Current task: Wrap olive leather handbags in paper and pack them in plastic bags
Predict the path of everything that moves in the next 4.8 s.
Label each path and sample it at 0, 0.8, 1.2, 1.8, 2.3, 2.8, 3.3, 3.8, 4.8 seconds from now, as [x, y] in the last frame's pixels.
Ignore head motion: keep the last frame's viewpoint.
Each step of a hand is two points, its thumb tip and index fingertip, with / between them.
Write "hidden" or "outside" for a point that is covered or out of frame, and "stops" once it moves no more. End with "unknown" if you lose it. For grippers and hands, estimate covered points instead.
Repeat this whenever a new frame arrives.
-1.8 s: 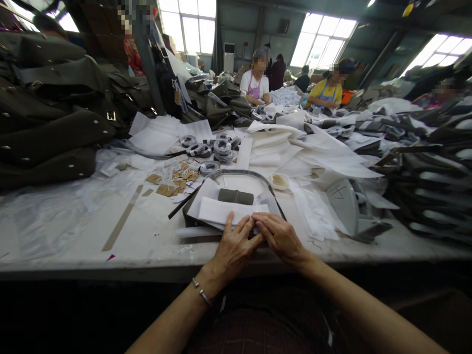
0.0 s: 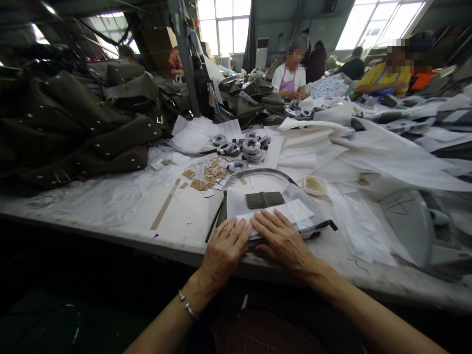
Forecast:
left hand: [247, 244]/[251, 228] [242, 237]/[252, 228] [241, 238]/[251, 229] [241, 241]/[250, 230] [234, 238]/[244, 226] [229, 241]/[244, 228] [227, 231]/[241, 218] [232, 240]/[243, 229] [231, 239]/[240, 226]
right hand: [259, 242]/[251, 223] [230, 195]/[233, 200] [236, 193]/[231, 191] [261, 236]/[247, 223] [259, 233]/[247, 222] [255, 235]/[247, 220] [249, 227]/[242, 214] [271, 213]/[268, 203] [356, 233]/[356, 228]

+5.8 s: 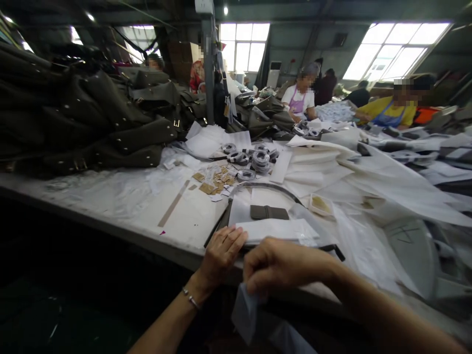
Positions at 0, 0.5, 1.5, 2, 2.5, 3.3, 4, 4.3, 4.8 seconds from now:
olive handbag with white wrapping: [270, 222] [266, 223] [271, 207] [263, 190] [270, 215] stops
clear plastic strip: [247, 313] [245, 220] [226, 226] [218, 219] [245, 235] [248, 234] [247, 235] [245, 238] [243, 232]
left hand: [239, 246]/[248, 235] [234, 244]/[243, 231] [220, 226]/[223, 207] [214, 217]/[212, 199] [235, 236]/[245, 219] [236, 241]/[247, 229] stops
right hand: [251, 287]/[251, 289] [250, 191]/[249, 192] [265, 220]/[260, 217] [241, 211]/[238, 208] [244, 248]/[247, 256] [242, 205]/[239, 206] [249, 206]/[244, 207] [258, 255]/[254, 255] [246, 265]/[237, 269]

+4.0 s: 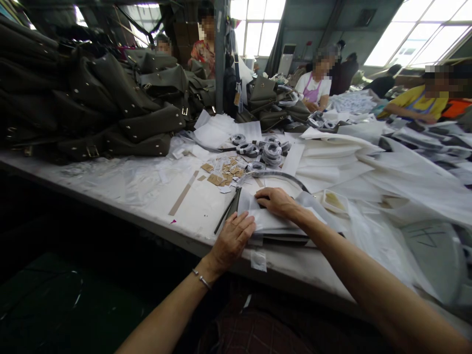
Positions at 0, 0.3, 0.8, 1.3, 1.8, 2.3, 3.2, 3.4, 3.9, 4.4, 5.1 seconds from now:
clear plastic strip: [257, 228] [257, 231] [254, 225] [255, 235] [254, 218] [256, 220] [255, 225] [254, 224] [257, 227] [254, 215] [256, 225]
left hand: [245, 234]/[258, 226] [245, 234]/[257, 226] [247, 236]/[258, 225] [246, 235]/[257, 222] [250, 237]/[258, 224] [251, 237]/[260, 226] [253, 234]/[261, 229] [247, 236]/[257, 230] [252, 224]/[252, 231] [251, 223]/[252, 227] [248, 221]/[250, 222]
right hand: [259, 200]/[254, 200] [271, 249]/[266, 250] [257, 258]/[248, 261] [260, 288]/[252, 296] [261, 250]/[254, 255] [263, 258]/[259, 262] [260, 271]/[253, 277] [259, 229]/[258, 234] [257, 218]/[253, 221] [253, 218]/[256, 217] [257, 217]/[256, 219]

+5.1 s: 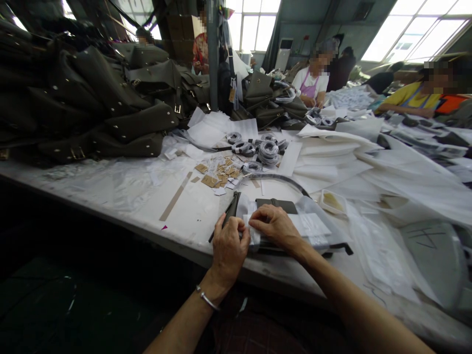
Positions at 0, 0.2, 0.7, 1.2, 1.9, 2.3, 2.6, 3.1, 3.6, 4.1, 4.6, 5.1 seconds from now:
olive handbag with white wrapping: [280, 218] [282, 219] [285, 222] [287, 224] [287, 223] [283, 221] [290, 222] [292, 222] [293, 221] [278, 222] [276, 224] [273, 222]
clear plastic strip: [251, 230] [252, 229] [248, 223] [250, 224] [250, 220] [257, 223] [257, 220] [258, 220] [259, 220] [252, 223] [244, 221] [245, 223]
left hand: [243, 227]/[245, 228] [244, 226]/[246, 228] [260, 250]/[263, 236] [256, 247]/[262, 235] [254, 248]/[261, 235] [254, 250]/[263, 235] [252, 247]/[262, 233] [255, 247]/[261, 232] [257, 247]/[263, 231] [255, 250]/[262, 235] [253, 250]/[261, 234] [251, 249]/[261, 233]
right hand: [252, 221]/[252, 224] [253, 221]/[249, 222] [253, 221]/[252, 220] [249, 220]/[249, 220] [254, 228]/[246, 229] [299, 210]/[291, 203] outside outside outside [310, 262]/[318, 270] [255, 231]/[256, 228] [252, 233]/[252, 222]

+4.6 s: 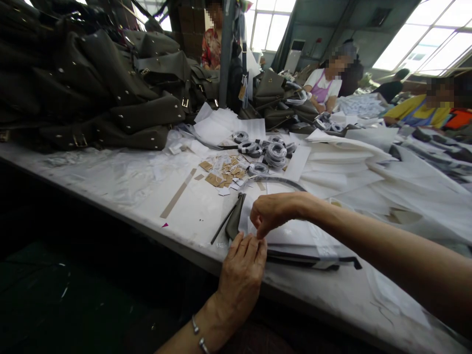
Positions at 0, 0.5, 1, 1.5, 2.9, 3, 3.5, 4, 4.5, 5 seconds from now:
clear plastic strip: [251, 226] [251, 228] [256, 223] [261, 212] [260, 242] stops
hang tag with string: hidden hidden hidden hidden [217, 174] [214, 172] [237, 197] [254, 197] [269, 221] [245, 181]
left hand: [258, 257]/[267, 240] [256, 256]/[267, 239] [255, 256]/[268, 241] [267, 235]/[263, 233] [219, 172]/[216, 173] [218, 164]/[215, 167] [267, 173]/[255, 179] [279, 180]/[269, 185] [296, 198]/[287, 215] [245, 183]/[246, 187]
right hand: [261, 237]/[262, 234] [256, 238]/[257, 227] [263, 200]/[260, 193] [269, 221]/[264, 205] [277, 227]/[277, 212] [277, 227]/[277, 212] [274, 205]/[272, 186] [271, 204]/[275, 211] [312, 181]/[308, 200] [281, 176]/[287, 190]

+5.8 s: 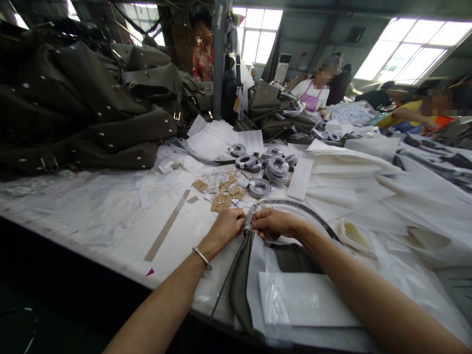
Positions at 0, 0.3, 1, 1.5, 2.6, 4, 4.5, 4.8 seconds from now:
hang tag with string: [247, 220] [249, 217] [259, 218] [240, 223] [243, 223] [231, 212] stops
left hand: [246, 221]/[248, 226] [243, 218]/[239, 223] [246, 214]/[241, 218] [243, 208]/[241, 214] [244, 213]/[237, 221] [237, 198]/[232, 206] stops
right hand: [253, 227]/[255, 231] [269, 229]/[257, 221] [264, 220]/[263, 220] [234, 225]/[244, 225] [247, 215]/[245, 218] [241, 228]/[237, 230] [245, 225]/[239, 228] [246, 226]/[241, 231]

